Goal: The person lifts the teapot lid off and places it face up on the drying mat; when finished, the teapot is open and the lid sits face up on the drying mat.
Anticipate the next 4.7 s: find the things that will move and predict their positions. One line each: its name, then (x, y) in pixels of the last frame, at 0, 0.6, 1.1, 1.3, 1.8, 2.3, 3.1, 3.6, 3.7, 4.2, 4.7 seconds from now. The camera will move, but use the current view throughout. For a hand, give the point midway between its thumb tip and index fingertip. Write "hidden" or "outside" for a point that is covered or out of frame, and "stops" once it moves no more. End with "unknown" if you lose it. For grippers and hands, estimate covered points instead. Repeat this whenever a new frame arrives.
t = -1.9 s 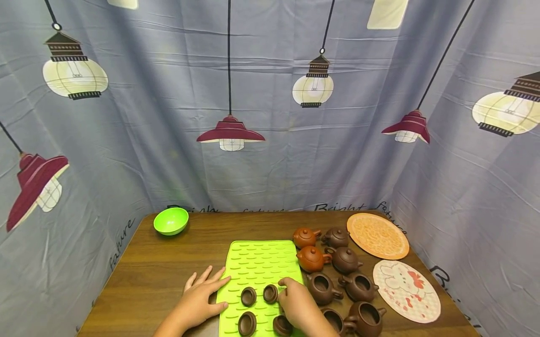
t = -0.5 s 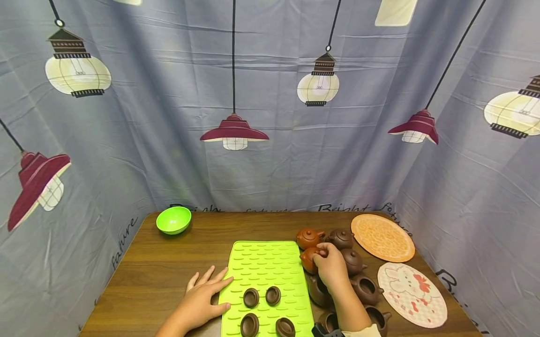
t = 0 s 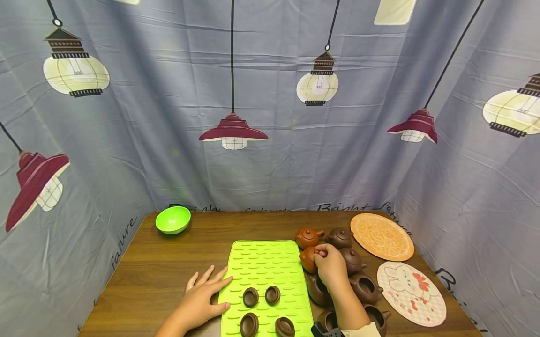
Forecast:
orange clay teapot lid: (315, 253) (313, 252) (301, 247) (295, 248) (283, 250) (272, 253) (248, 266) stops
right hand: (321, 253) (324, 250) (312, 250) (306, 251) (291, 252) (277, 254) (257, 267) (254, 272) (254, 272) (257, 273) (262, 269)

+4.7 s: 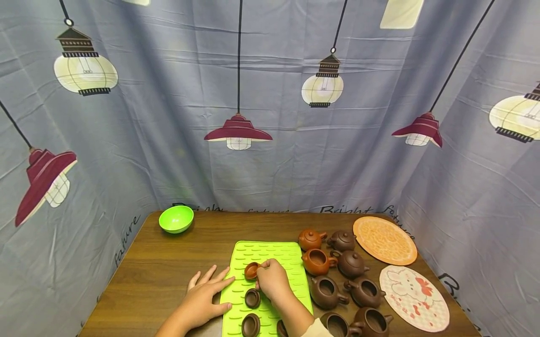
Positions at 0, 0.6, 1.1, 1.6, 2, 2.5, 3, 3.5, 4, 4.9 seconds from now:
dark brown teapot lid: (353, 258) (353, 258) (353, 258) (353, 258) (353, 258) (352, 258) (351, 258) (350, 257) (350, 258) (342, 251)
right hand: (264, 269) (265, 269) (262, 269) (284, 256) (311, 249) (344, 248) (355, 251) (359, 258) (361, 259) (349, 252)

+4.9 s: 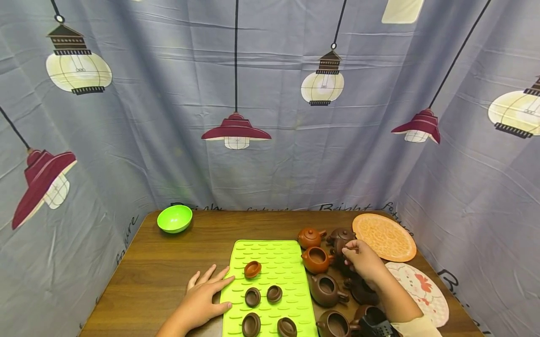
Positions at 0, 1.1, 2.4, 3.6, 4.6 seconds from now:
dark brown teapot lid: (342, 249) (292, 247) (272, 267) stops
right hand: (349, 251) (298, 251) (281, 269) (284, 270) (315, 232)

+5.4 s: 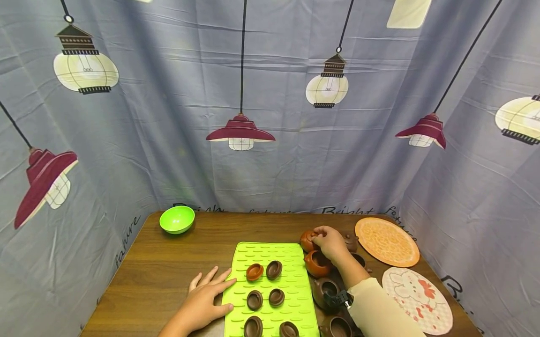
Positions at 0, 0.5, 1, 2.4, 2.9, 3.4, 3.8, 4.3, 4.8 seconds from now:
small orange clay teapot lid: (313, 236) (313, 236) (312, 234) (299, 226) (281, 230) (262, 236) (253, 246) (252, 251) (251, 253)
right hand: (319, 236) (317, 237) (319, 235) (305, 229) (286, 232) (270, 237) (262, 245) (262, 251) (260, 255)

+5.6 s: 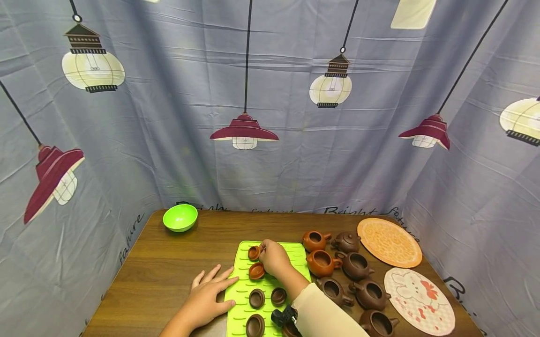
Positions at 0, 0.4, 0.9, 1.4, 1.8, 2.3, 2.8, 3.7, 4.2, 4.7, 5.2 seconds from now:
small dark brown teapot lid: (347, 237) (347, 237) (347, 237) (347, 237) (347, 237) (347, 237) (348, 237) (351, 235) (347, 231) (337, 228) (322, 229)
right hand: (266, 255) (269, 249) (271, 244) (308, 237) (342, 233) (355, 237) (356, 238) (361, 236) (349, 235) (340, 230) (326, 230)

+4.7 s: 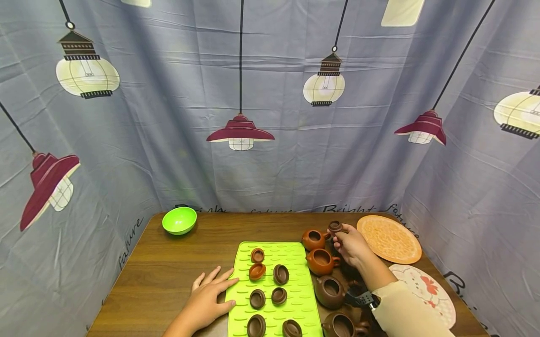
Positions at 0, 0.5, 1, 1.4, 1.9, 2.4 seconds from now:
small dark brown teapot lid: (335, 227) (320, 227) (298, 233) (282, 241) (278, 250) (279, 252)
right hand: (338, 228) (324, 229) (304, 235) (289, 243) (287, 253) (287, 256)

